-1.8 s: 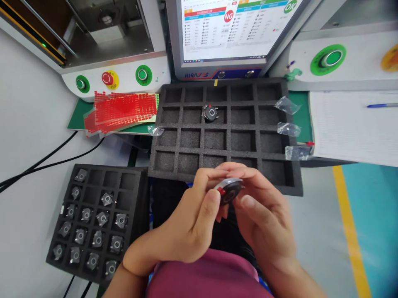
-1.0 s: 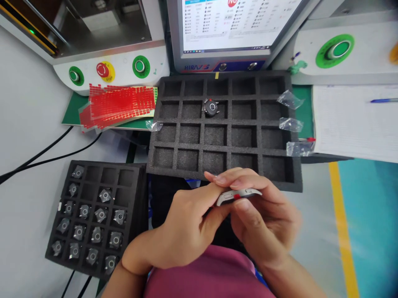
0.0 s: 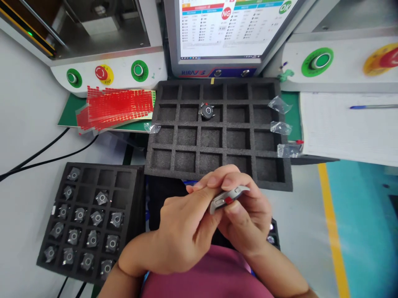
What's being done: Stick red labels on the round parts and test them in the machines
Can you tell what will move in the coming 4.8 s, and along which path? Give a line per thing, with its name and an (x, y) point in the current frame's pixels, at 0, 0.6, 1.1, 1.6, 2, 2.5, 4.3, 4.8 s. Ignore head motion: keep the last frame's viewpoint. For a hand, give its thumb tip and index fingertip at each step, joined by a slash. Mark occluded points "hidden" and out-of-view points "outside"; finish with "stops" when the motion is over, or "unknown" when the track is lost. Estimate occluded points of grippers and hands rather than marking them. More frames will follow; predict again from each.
round smartwatch body: (228, 198) (218, 189) (230, 182) (278, 109) (264, 90) (231, 99) stops
round smartwatch body: (207, 111) (207, 111) (207, 111) (215, 105) (206, 99) (198, 93) stops
round smartwatch body: hidden hidden hidden hidden hidden hidden (102, 47) (176, 132)
round smartwatch body: hidden hidden hidden hidden hidden hidden outside (241, 126)
right hand: (230, 203)/(227, 193) (221, 195)/(215, 183) (220, 201)/(233, 159) (261, 122)/(276, 96) (252, 100)/(255, 83) (229, 105)/(228, 98) outside (240, 114)/(237, 100)

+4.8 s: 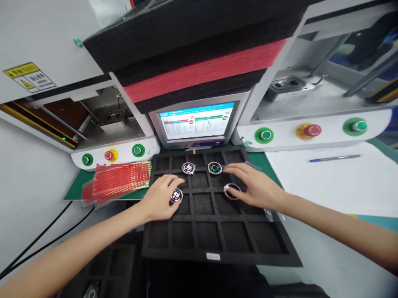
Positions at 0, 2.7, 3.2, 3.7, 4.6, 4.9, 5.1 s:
round smartwatch body: (215, 167) hidden hidden (296, 77) hidden hidden hidden
round smartwatch body: (188, 167) hidden hidden (113, 113) hidden hidden hidden
round smartwatch body: (176, 196) hidden (176, 203) (176, 203) (180, 193) (176, 221) (192, 257)
right hand: (226, 185)/(220, 173) (292, 58)/(285, 75) (290, 62)/(289, 71) (287, 72)/(279, 81) (193, 153)/(199, 147) (201, 217)/(203, 219) (201, 279)/(196, 276)

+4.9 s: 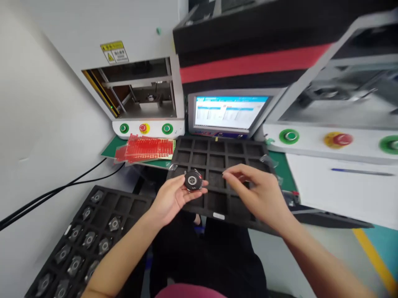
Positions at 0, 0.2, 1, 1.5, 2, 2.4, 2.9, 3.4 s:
round smartwatch body: (193, 180) (203, 204) (215, 220) (212, 220) (215, 222) (214, 216) (164, 185) (160, 189)
left hand: (188, 174)/(201, 177) (206, 202)/(209, 198) (210, 216)/(218, 208) (209, 216)/(216, 212) (209, 216)/(219, 207) (209, 214)/(216, 204) (165, 182)/(164, 178) (157, 184)/(158, 182)
right hand: (219, 170)/(219, 176) (213, 204)/(211, 200) (219, 215)/(221, 211) (218, 215)/(220, 219) (220, 217)/(221, 212) (225, 209)/(220, 213) (208, 183)/(207, 179) (176, 168)/(180, 161)

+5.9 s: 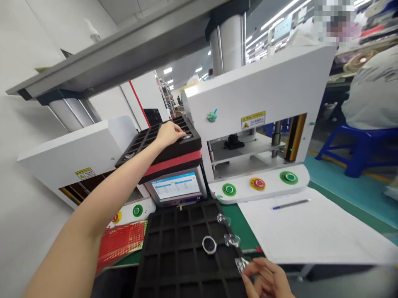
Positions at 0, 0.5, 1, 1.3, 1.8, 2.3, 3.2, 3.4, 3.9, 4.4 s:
round smartwatch body: (209, 244) (209, 244) (209, 244) (209, 244) (209, 244) (209, 244) (216, 240) (200, 254) outside outside
left hand: (183, 134)/(181, 136) (173, 263)/(180, 246) outside outside outside outside (210, 243)/(216, 245) (202, 254)/(206, 257) outside outside

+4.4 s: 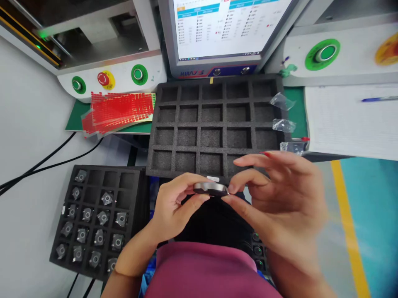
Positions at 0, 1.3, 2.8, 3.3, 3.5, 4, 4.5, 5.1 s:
round smartwatch body: (211, 190) (211, 189) hidden hidden hidden (225, 147) (221, 134) (227, 157)
clear plastic film: (282, 102) (282, 102) (282, 102) (282, 102) (282, 102) (282, 102) (282, 102) (236, 158)
right hand: (223, 193)/(273, 156) (228, 198)/(270, 166) unknown

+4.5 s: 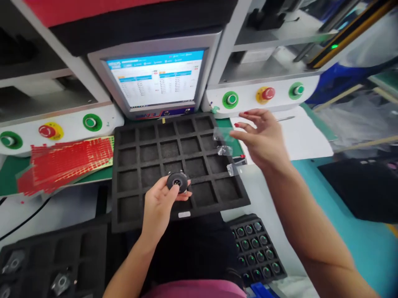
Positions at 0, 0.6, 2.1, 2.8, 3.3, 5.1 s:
round smartwatch body: (177, 182) (185, 210) (125, 141) stops
clear plastic film: (222, 135) (195, 202) hidden hidden hidden hidden
left hand: (183, 182)/(183, 179) (166, 210)/(191, 206) (125, 141)/(129, 140) (117, 172)/(120, 165) (90, 216)/(95, 204) unknown
right hand: (227, 135)/(246, 118) (192, 214)/(204, 179) (267, 182)/(279, 180) (268, 186)/(282, 185) (258, 169)/(261, 169) (272, 27)/(264, 42)

